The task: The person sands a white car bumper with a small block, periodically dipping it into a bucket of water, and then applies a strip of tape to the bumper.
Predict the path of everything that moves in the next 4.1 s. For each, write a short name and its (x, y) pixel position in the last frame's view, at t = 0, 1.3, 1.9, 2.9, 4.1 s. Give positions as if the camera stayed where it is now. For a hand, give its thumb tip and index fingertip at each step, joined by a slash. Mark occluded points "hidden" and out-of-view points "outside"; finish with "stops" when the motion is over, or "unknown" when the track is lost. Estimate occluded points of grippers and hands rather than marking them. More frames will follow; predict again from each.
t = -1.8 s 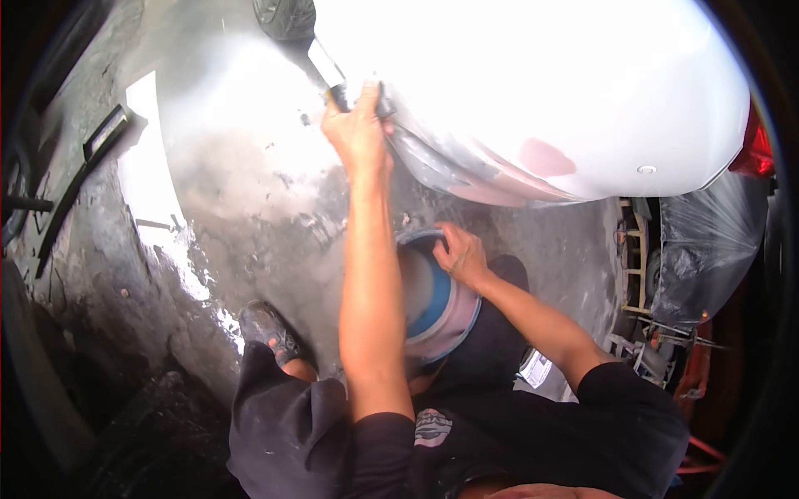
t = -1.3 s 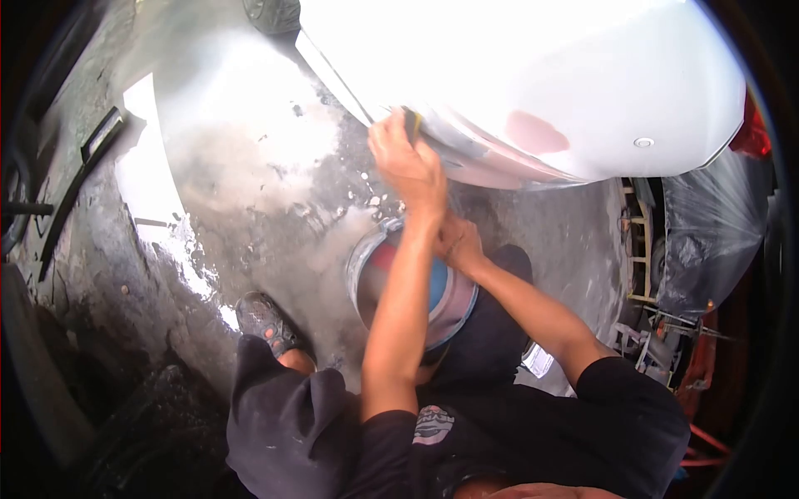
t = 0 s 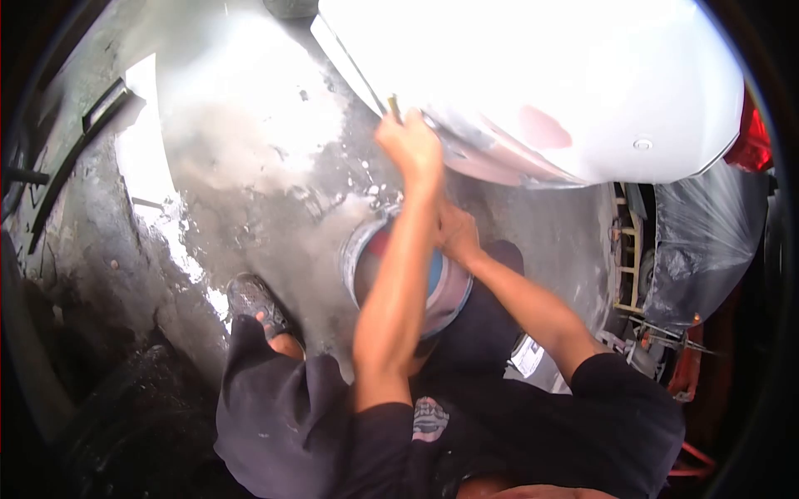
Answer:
small black and yellow sandpaper pad: (399, 110) (411, 119) (392, 90) (391, 91) (436, 138)
left hand: (410, 105)/(415, 106) (442, 101)/(432, 103) (419, 85)/(408, 85) (412, 81)/(407, 82) (454, 125)/(445, 121)

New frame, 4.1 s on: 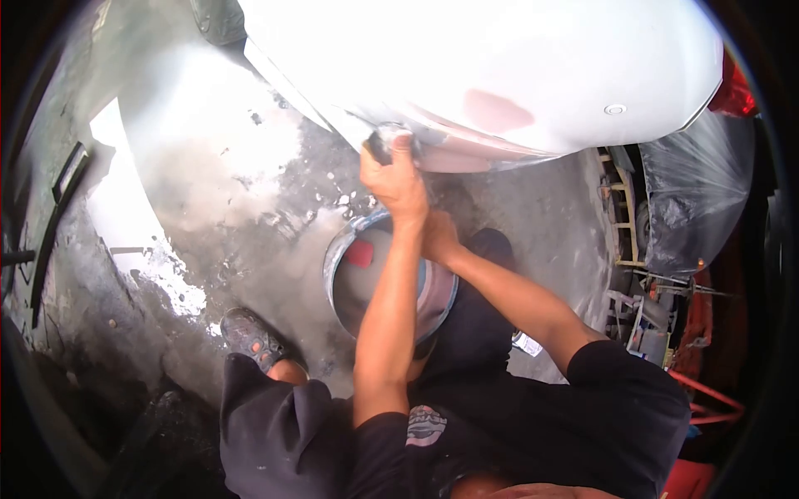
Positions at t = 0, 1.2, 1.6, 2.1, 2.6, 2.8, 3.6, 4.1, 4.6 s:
small black and yellow sandpaper pad: (383, 145) (332, 111) (332, 117) (265, 110) (350, 218) (373, 248) (340, 197) (321, 184) (299, 209)
left hand: (399, 127)/(390, 124) (354, 87)/(356, 94) (347, 98)/(351, 102) (256, 113)/(270, 114) (394, 240)/(388, 240) (383, 250)/(375, 252) (344, 202)/(347, 192) (316, 174)/(329, 175) (274, 195)/(284, 194)
right hand: (406, 223)/(404, 208) (404, 219)/(399, 201) (402, 214)/(397, 197) (404, 219)/(400, 203) (407, 220)/(402, 201) (408, 218)/(404, 198) (411, 219)/(402, 198) (397, 220)/(396, 186) (318, 202)/(312, 188)

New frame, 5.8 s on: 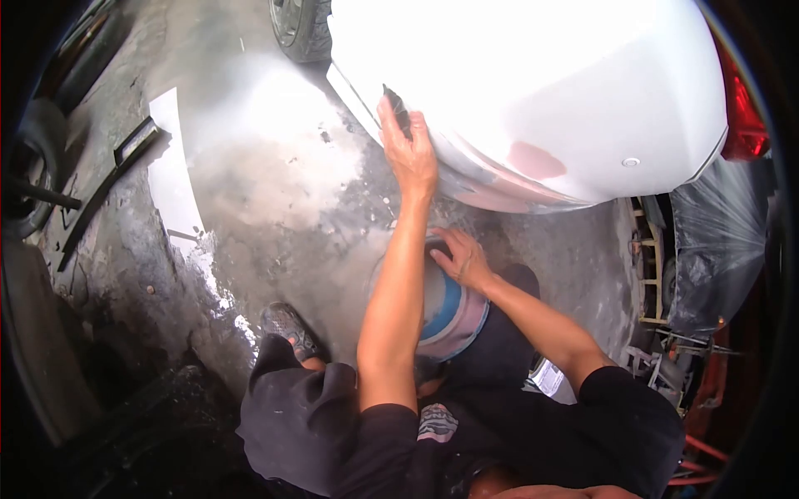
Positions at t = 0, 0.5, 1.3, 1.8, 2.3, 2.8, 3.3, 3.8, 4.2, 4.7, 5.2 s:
small black and yellow sandpaper pad: (397, 110) (387, 84) (379, 76) (407, 114) (369, 72) (379, 76) (350, 40) (336, 25) (314, 32) (329, 38) (330, 31)
left hand: (413, 108)/(389, 96) (396, 85)/(374, 70) (394, 83)/(374, 71) (416, 117)/(393, 101) (381, 74)/(367, 62) (389, 80)/(373, 67) (358, 42)/(348, 32) (343, 21)/(333, 14) (302, 20)/(310, 20) (341, 26)/(342, 36) (335, 16)/(334, 21)

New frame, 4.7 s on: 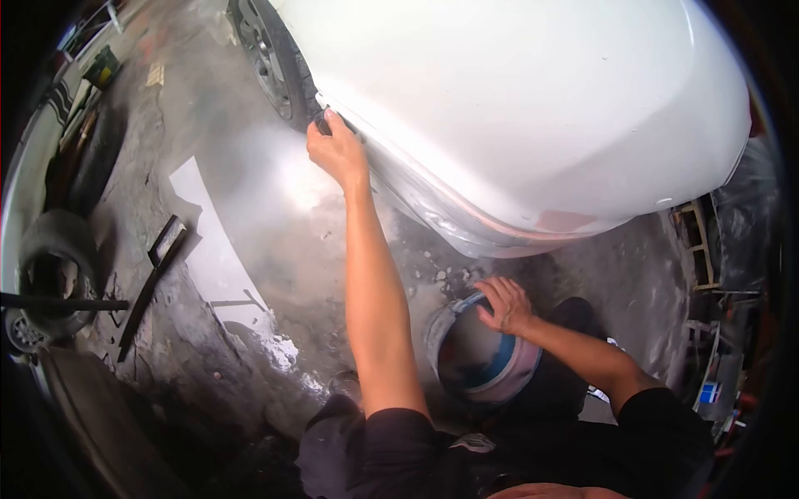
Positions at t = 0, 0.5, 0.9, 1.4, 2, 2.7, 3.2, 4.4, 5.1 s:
small black and yellow sandpaper pad: (325, 124) (322, 115) (302, 104) (300, 100) (300, 101) (322, 115) (358, 144) (387, 160) (435, 195)
left hand: (332, 108)/(336, 117) (322, 97)/(322, 102) (314, 94)/(314, 95) (313, 90)/(310, 92) (315, 91)/(313, 90) (336, 102)/(339, 109) (372, 126)/(373, 129) (406, 169)/(386, 155) (455, 210)/(424, 189)

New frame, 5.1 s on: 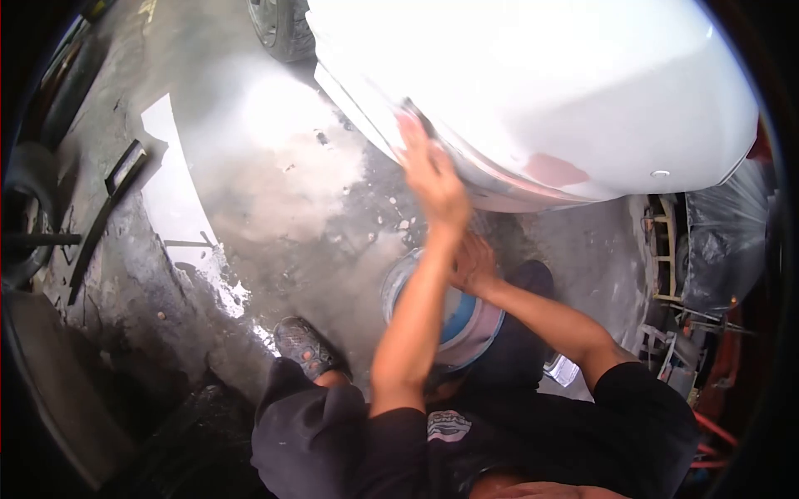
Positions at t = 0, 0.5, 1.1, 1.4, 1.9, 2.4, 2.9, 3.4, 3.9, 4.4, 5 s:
small black and yellow sandpaper pad: (417, 119) (392, 98) (397, 93) (411, 111) (394, 105) (431, 125) (399, 128) (400, 134) (378, 125) (380, 128) (413, 147)
left hand: (437, 136)/(406, 112) (418, 114)/(389, 91) (410, 111)/(390, 85) (426, 125)/(404, 95) (408, 107)/(388, 85) (451, 140)/(419, 112) (417, 135)/(394, 118) (417, 139)/(396, 121) (393, 123)/(377, 106) (388, 125)/(370, 109) (427, 149)/(405, 128)

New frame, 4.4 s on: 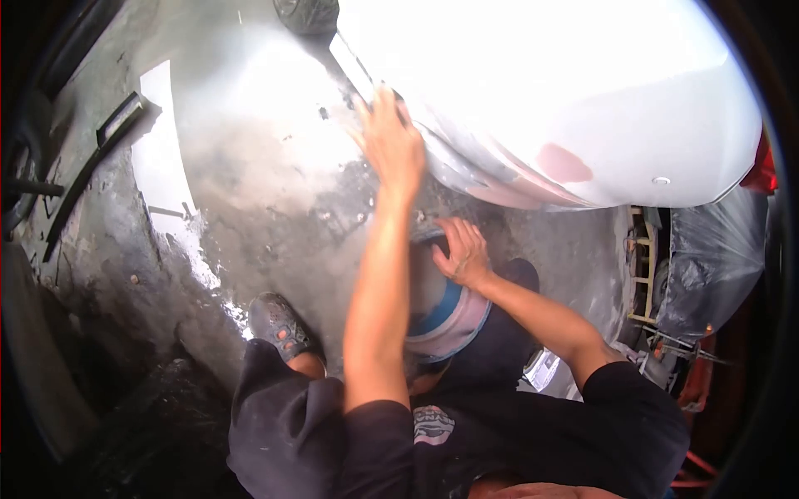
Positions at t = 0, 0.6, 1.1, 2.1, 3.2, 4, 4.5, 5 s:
small black and yellow sandpaper pad: (393, 102) (425, 124) (423, 127) (445, 140) (429, 123) (416, 116) (442, 135) (423, 119)
left hand: (402, 100)/(386, 83) (439, 128)/(419, 105) (443, 141)/(426, 118) (465, 153)/(445, 125) (450, 125)/(423, 103) (427, 124)/(408, 102) (458, 140)/(433, 115) (445, 130)/(420, 107)

